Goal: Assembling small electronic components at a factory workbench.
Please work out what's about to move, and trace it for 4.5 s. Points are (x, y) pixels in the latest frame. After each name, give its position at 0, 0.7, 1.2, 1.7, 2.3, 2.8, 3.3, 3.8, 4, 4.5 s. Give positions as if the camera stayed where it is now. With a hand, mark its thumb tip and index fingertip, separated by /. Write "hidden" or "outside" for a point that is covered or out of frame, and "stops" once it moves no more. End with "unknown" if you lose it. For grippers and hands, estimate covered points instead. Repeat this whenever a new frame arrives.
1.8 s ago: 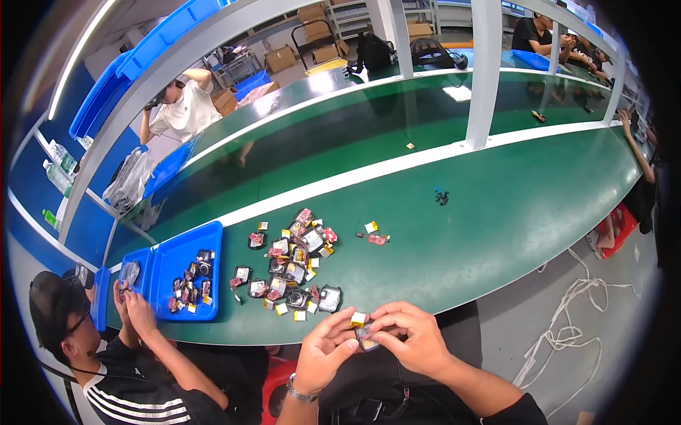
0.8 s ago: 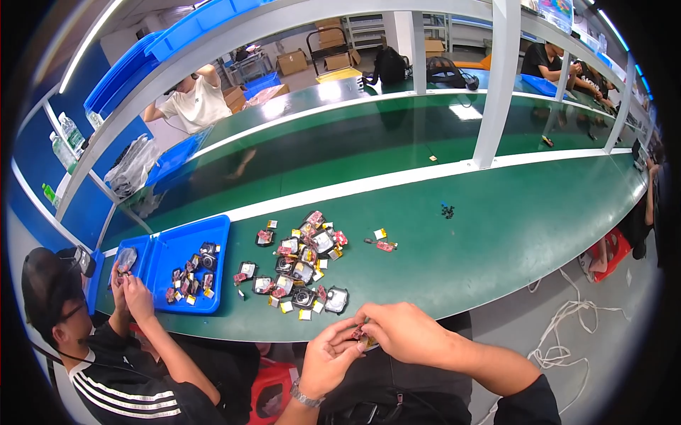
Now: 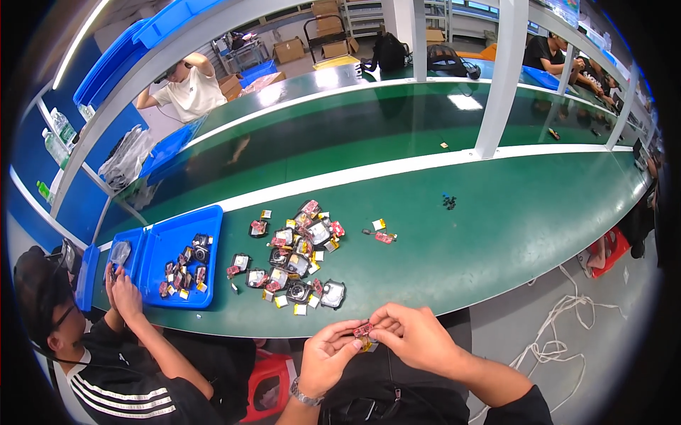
black camera housing with red circuit board and battery: (364, 335) (366, 334) (368, 335) (370, 332) (375, 330) stops
left hand: (359, 342)/(358, 322) (359, 342)/(360, 324) (363, 342)/(359, 324) (366, 342)/(360, 324) (371, 338)/(366, 320) (371, 338)/(367, 321) (373, 337)/(370, 321) (372, 337)/(370, 322) (372, 339)/(369, 322) (367, 334)/(366, 317)
right hand: (374, 332)/(374, 321) (377, 336)/(380, 328) (381, 339)/(382, 330) (383, 336)/(386, 325) (391, 330)/(393, 321) (390, 336)/(391, 327) (390, 330)/(390, 326) (388, 330)/(393, 322) (389, 331)/(392, 319) (385, 326)/(390, 316)

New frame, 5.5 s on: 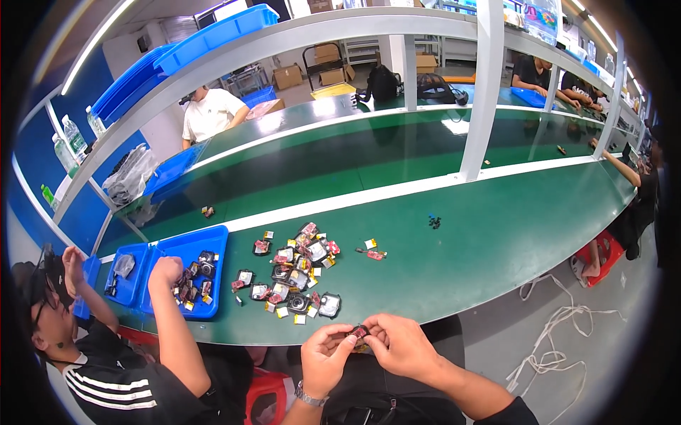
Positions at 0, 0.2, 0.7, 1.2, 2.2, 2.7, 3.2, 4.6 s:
black camera housing with red circuit board and battery: (360, 336) (361, 339) (361, 334) (355, 333) (359, 334) (374, 168) (414, 163) (414, 163)
black camera housing with red circuit board and battery: (262, 246) (262, 246) (262, 246) (262, 246) (262, 246) (262, 246) (262, 246) (363, 337)
left hand: (352, 338)/(350, 325) (351, 340)/(350, 329) (351, 343)/(350, 324) (350, 343)/(350, 325) (348, 337)/(347, 327) (304, 322)/(306, 315) (306, 326)/(305, 320) (350, 341)/(355, 330)
right hand: (367, 337)/(367, 325) (367, 343)/(366, 331) (369, 341)/(367, 331) (364, 341)/(363, 333) (364, 340)/(364, 330) (393, 171)/(393, 172) (321, 193)/(318, 189) (381, 343)/(365, 335)

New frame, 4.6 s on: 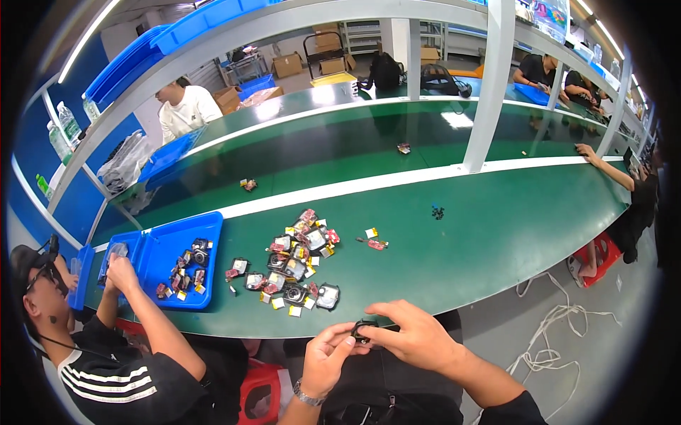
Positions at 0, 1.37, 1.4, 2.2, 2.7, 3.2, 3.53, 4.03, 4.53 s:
black camera housing with red circuit board and battery: (364, 333) (372, 360) (372, 360) (368, 358) (363, 355) (363, 355) (366, 350) (368, 324) (366, 321)
left hand: (350, 337)/(354, 324) (359, 366)/(364, 349) (359, 366)/(363, 349) (355, 363)/(362, 350) (348, 360)/(353, 347) (352, 359)/(358, 345) (354, 354)/(354, 337) (360, 324)/(360, 317) (357, 321)/(357, 314)
right hand: (382, 339)/(366, 330) (373, 376)/(370, 367) (373, 374)/(370, 365) (370, 369)/(367, 359) (365, 370)/(357, 358) (369, 363)/(370, 353) (372, 360)/(372, 352) (377, 326)/(373, 320) (372, 323)/(369, 316)

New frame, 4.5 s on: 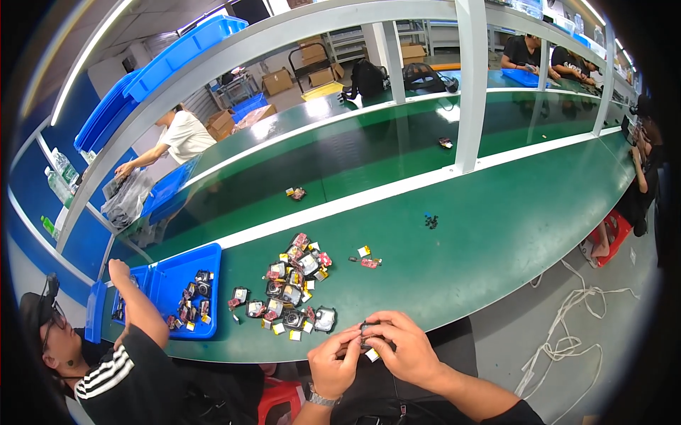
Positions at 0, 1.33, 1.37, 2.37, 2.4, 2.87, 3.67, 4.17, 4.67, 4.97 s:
black camera housing with red circuit board and battery: (368, 337) (371, 335) (371, 335) (370, 335) (369, 336) (375, 319) stops
left hand: (357, 338)/(357, 331) (358, 338)/(358, 332) (358, 338)/(358, 332) (356, 337)/(357, 332) (355, 336)/(356, 331) (307, 362)/(314, 366) (311, 375)/(313, 374) (243, 368)/(243, 373) (213, 340)/(211, 343) (223, 343)/(215, 342)
right hand: (371, 339)/(368, 334) (372, 340)/(367, 334) (372, 340)/(367, 334) (371, 341)/(367, 335) (371, 341)/(367, 335) (370, 320)/(370, 309) (437, 226)/(437, 225) (442, 220)/(443, 219) stops

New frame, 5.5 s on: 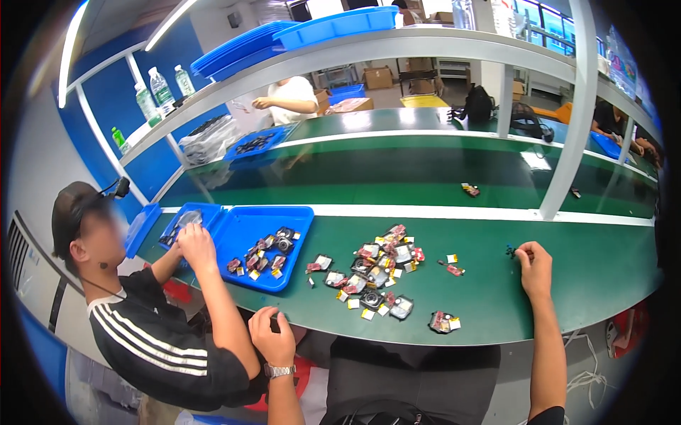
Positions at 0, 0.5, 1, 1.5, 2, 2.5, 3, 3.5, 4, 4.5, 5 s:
left hand: (281, 317)/(276, 312) (280, 311)/(277, 310) (302, 333)/(301, 335) (332, 390)/(332, 389) (336, 391)/(334, 391) (334, 381)/(331, 382) (321, 355)/(315, 365) (297, 268)/(297, 267) (310, 6)/outside (426, 308)/(430, 293) (426, 343)/(427, 339)
right hand: (518, 251)/(521, 252) (516, 254)/(518, 255) (520, 252)/(521, 254) (522, 251)/(523, 253) (520, 253)/(521, 256) (518, 254)/(519, 257) (518, 254)/(519, 257) (513, 256)/(516, 257) (514, 257)/(517, 258) (473, 299)/(465, 299) (432, 344)/(425, 342)

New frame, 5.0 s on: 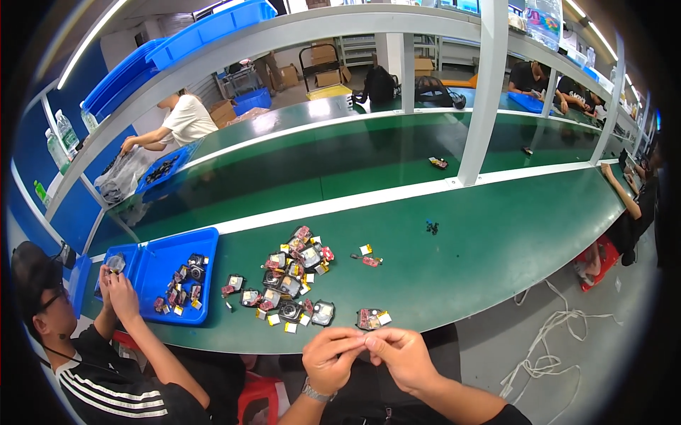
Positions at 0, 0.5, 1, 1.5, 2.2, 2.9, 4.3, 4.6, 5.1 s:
black camera housing with red circuit board and battery: (369, 319) (368, 319) (369, 324) (359, 333) stops
left hand: (362, 342)/(360, 338) (331, 348)/(328, 344) (346, 341)/(344, 335) (345, 338)/(343, 331) (343, 340)/(342, 334) (340, 340)/(339, 333) (341, 342)/(338, 332) (341, 342)/(337, 329) (345, 348)/(342, 327)
right hand: (367, 341)/(360, 341) (373, 330)/(364, 308) (376, 329)/(371, 322) (363, 337)/(359, 331) (361, 340)/(358, 334) stops

